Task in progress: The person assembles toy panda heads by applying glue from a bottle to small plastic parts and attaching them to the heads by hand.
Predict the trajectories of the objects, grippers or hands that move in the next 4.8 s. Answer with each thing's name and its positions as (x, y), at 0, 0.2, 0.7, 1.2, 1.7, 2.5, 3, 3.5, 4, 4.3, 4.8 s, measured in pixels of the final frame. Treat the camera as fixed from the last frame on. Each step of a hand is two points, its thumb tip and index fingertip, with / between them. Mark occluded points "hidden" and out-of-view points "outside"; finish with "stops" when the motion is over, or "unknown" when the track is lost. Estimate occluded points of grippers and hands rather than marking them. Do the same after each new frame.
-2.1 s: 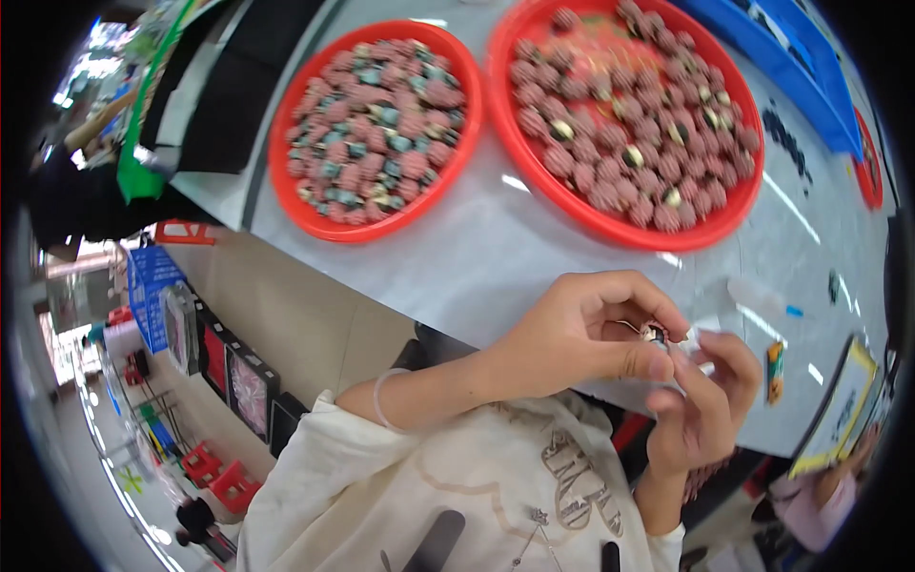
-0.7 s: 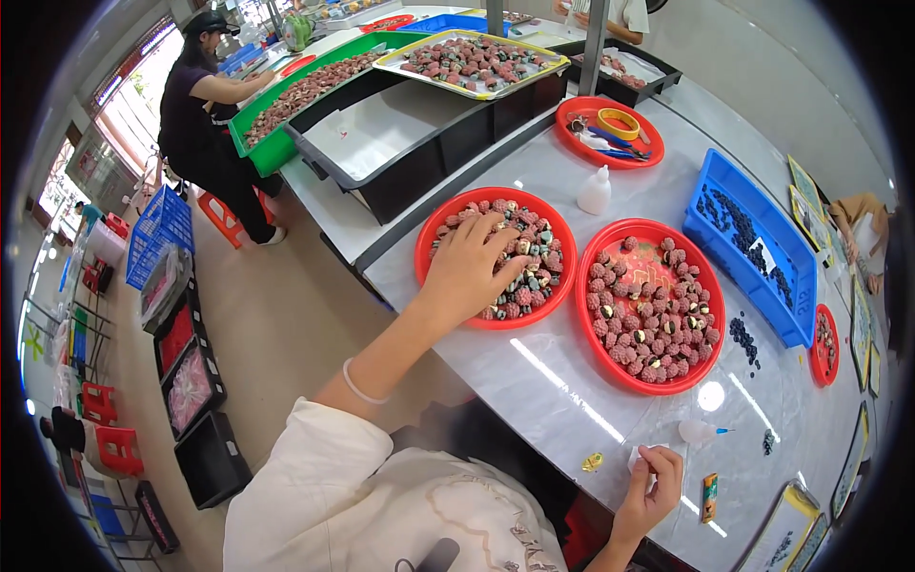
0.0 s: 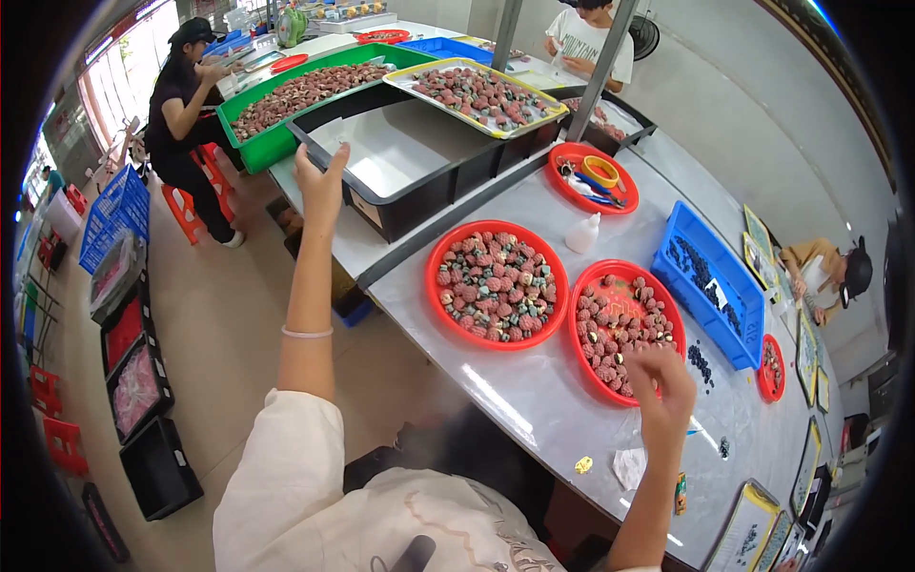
right hand: (631, 366)/(631, 357) (557, 213)/(561, 204) (522, 125)/(530, 128) (526, 130)/(528, 133) (530, 134)/(533, 137) (536, 123)/(539, 124) (539, 123)/(544, 118) (534, 118)/(534, 117) (529, 126)/(532, 129) (517, 121)/(538, 134) (538, 173)/(536, 149)

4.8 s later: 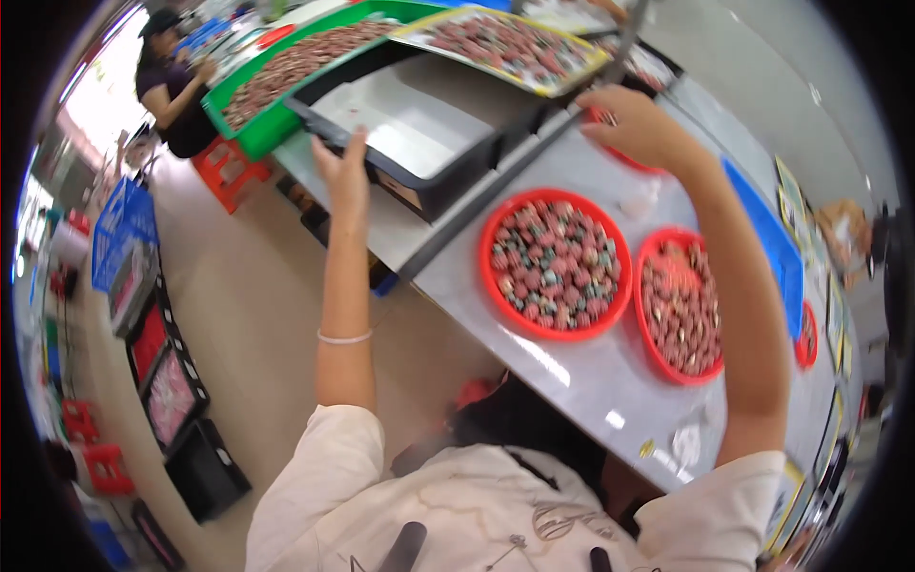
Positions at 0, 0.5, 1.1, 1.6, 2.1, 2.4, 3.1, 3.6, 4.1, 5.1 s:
glue bottle with blue needle tip: hidden (723, 405) (723, 405) (723, 405) (731, 431) (738, 435) (724, 431) (747, 416) (724, 402) (724, 402)
left hand: (358, 136)/(315, 135) (593, 271)/(595, 236) (701, 319)/(711, 314) (688, 340)/(697, 326) (677, 410)/(678, 397) (680, 408)/(681, 394) (683, 407)/(680, 396) (684, 410)/(680, 401) (681, 410)/(672, 402) (676, 412)/(676, 402)
right hand: (588, 131)/(581, 102) (701, 494)/(710, 455) (734, 450)/(734, 439) (728, 427)/(737, 411) (732, 438)/(730, 421) (744, 445)/(746, 425) (732, 446)/(741, 422) (741, 428)/(751, 416) (768, 415)/(777, 402) (752, 440)/(755, 433)

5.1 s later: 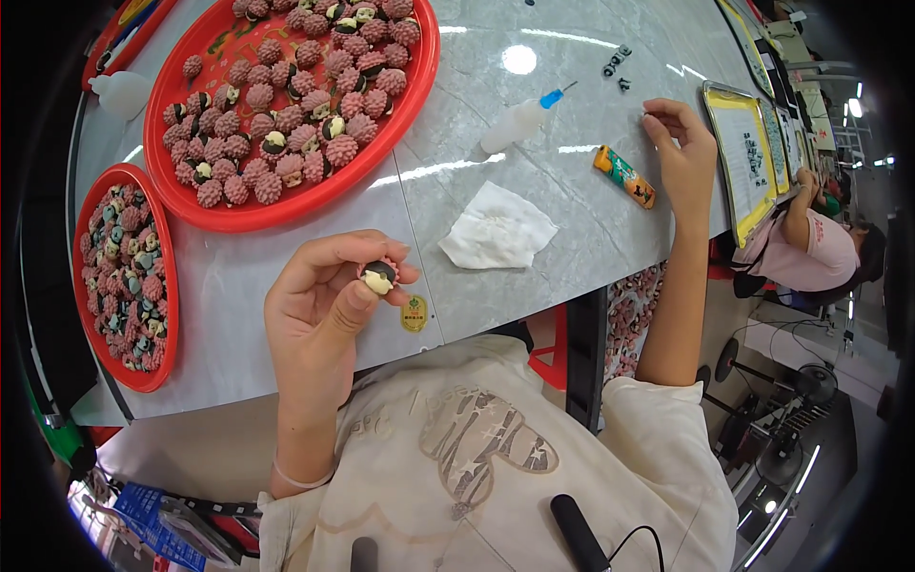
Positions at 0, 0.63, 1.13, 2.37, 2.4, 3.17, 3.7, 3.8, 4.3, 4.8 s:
glue bottle with blue needle tip: (516, 124) (516, 124) (516, 124) (516, 124) (516, 124) (516, 124) (580, 189) (581, 195) (538, 214) (492, 264)
pink toy head: (377, 276) (389, 286) (381, 296) hidden hidden hidden hidden hidden hidden hidden
small blue toy body: hidden (554, 241) (419, 288) hidden hidden hidden hidden hidden hidden hidden
pink toy head: hidden hidden hidden hidden hidden (222, 212) (366, 271) (370, 268) (359, 285) (371, 278)
left hand: (368, 289)/(375, 247) (375, 301)/(388, 245) (361, 311)/(382, 257) (108, 283)/(103, 265) (105, 275)/(100, 256) (224, 236)/(216, 184) (369, 293)/(367, 248) (364, 299)/(364, 252) (339, 300)/(355, 228) (361, 297)/(370, 238)
right hand: (655, 122)/(652, 110) (577, 246)/(548, 207) (428, 322)/(442, 274) (478, 292)/(483, 241) (488, 285)/(492, 239) (545, 124)/(550, 85) (609, 216)/(576, 141) (611, 228)/(582, 147) (605, 220)/(551, 158) (553, 311)/(540, 200)

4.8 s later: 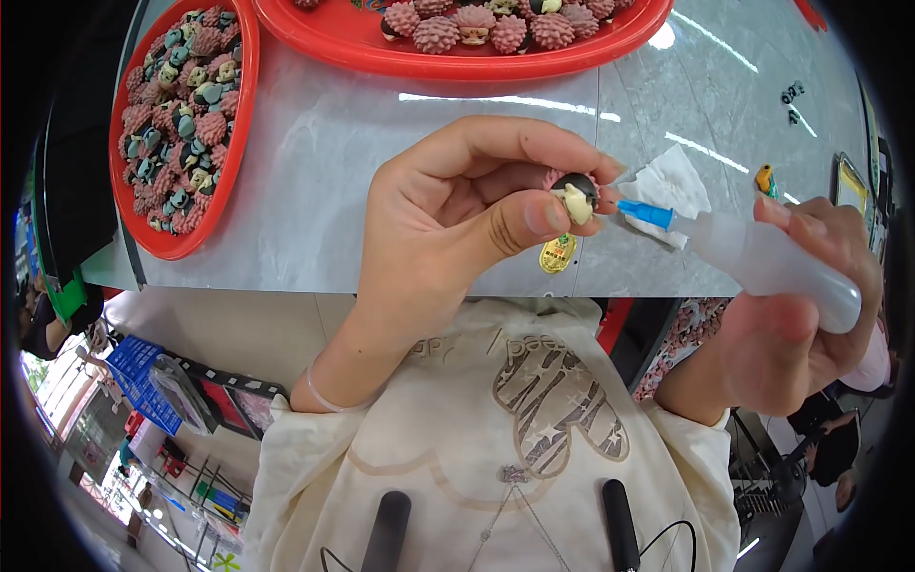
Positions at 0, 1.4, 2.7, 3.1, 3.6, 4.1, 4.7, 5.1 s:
glue bottle with blue needle tip: (765, 262) (718, 105) (718, 105) (718, 105) (718, 105) (718, 105) (792, 194) (774, 217)
small blue toy body: hidden (811, 143) (603, 216) hidden hidden hidden hidden hidden
pink toy head: hidden hidden hidden hidden hidden outside (584, 179) (589, 191)
left hand: (573, 219)/(571, 146) (567, 212)/(543, 160) (586, 242)/(580, 182) (186, 111)/(169, 83) outside outside (572, 184)/(588, 148) (597, 212)/(588, 141)
right hand: (775, 333)/(790, 212) (805, 151)/(808, 130) (603, 243)/(635, 226) (723, 272)/(732, 193) (746, 219)/(747, 189) (773, 164)/(780, 137) (798, 224)/(786, 157) (815, 262)/(785, 161)

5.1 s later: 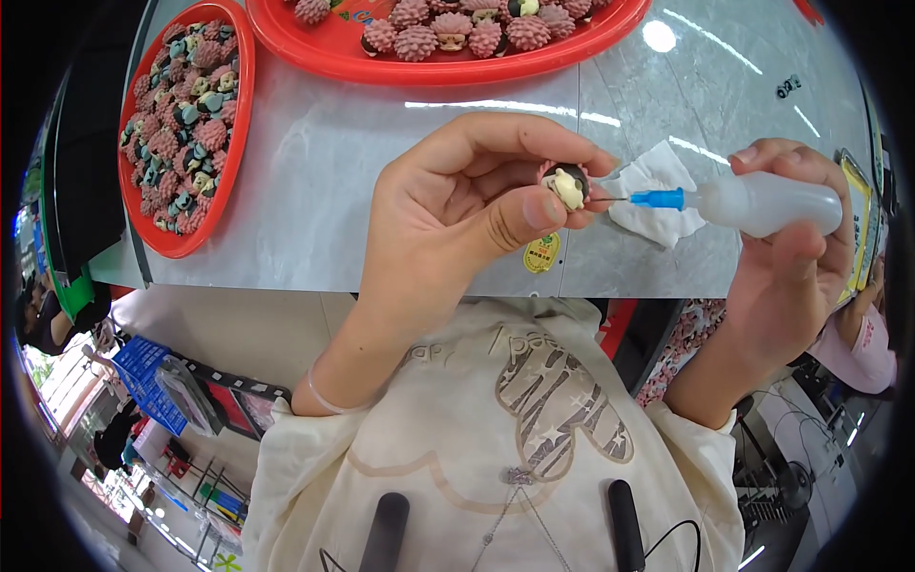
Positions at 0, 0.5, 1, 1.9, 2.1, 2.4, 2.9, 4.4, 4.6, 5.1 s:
glue bottle with blue needle tip: (758, 203) (759, 253) (758, 133) (711, 112) stops
pink toy head: (565, 186) (571, 195) (573, 193) (585, 196) (581, 193) (581, 203) (590, 216) hidden hidden hidden
small blue toy body: hidden hidden hidden (838, 191) (787, 266) (652, 223) (626, 223) hidden hidden hidden
pink toy head: hidden hidden hidden hidden hidden hidden hidden (311, 7) (311, 7) outside
left hand: (568, 204)/(566, 138) (581, 217)/(578, 150) (588, 213)/(577, 160) (587, 207)/(589, 157) (589, 207)/(581, 153) (592, 222)/(577, 152) (593, 237)/(584, 170) (161, 92)/(148, 81) (198, 29)/(188, 10) outside
right hand: (807, 250)/(774, 150) (772, 316)/(804, 217) (756, 156)/(777, 132) (851, 199)/(840, 168) (807, 291)/(796, 244) (656, 255)/(672, 203) (626, 249)/(664, 207) (681, 204)/(696, 161) (716, 195)/(728, 162) (757, 161)/(770, 125)

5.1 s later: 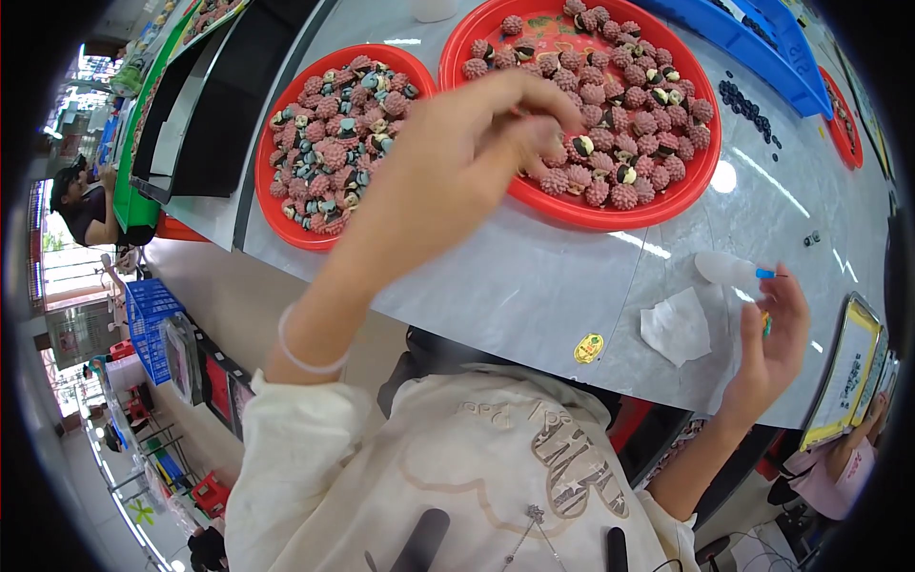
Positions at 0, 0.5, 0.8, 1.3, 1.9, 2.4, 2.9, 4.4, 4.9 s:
glue bottle with blue needle tip: (726, 269) (752, 317) (757, 338) (745, 337) (725, 355) (778, 324) (723, 261) stops
pink toy head: (552, 150) (607, 298) (615, 313) (614, 300) (617, 300) (620, 301) (597, 306) (623, 320) hidden
small blue toy body: hidden hidden hidden hidden hidden hidden hidden (638, 325) (447, 182)
left hand: (559, 145)/(564, 126) (616, 318)/(618, 280) (614, 323)/(621, 279) (611, 304)/(623, 265) (616, 306)/(627, 272) (621, 305)/(623, 274) (609, 308)/(600, 284) (616, 333)/(621, 298) (460, 204)/(465, 163)
right hand: (755, 303)/(771, 275) (756, 336)/(761, 286) (764, 371)/(779, 305) (788, 371)/(762, 310) (755, 409)/(767, 332) (788, 356)/(796, 303) (786, 270)/(798, 245) (633, 335)/(659, 325) (662, 383)/(696, 323)

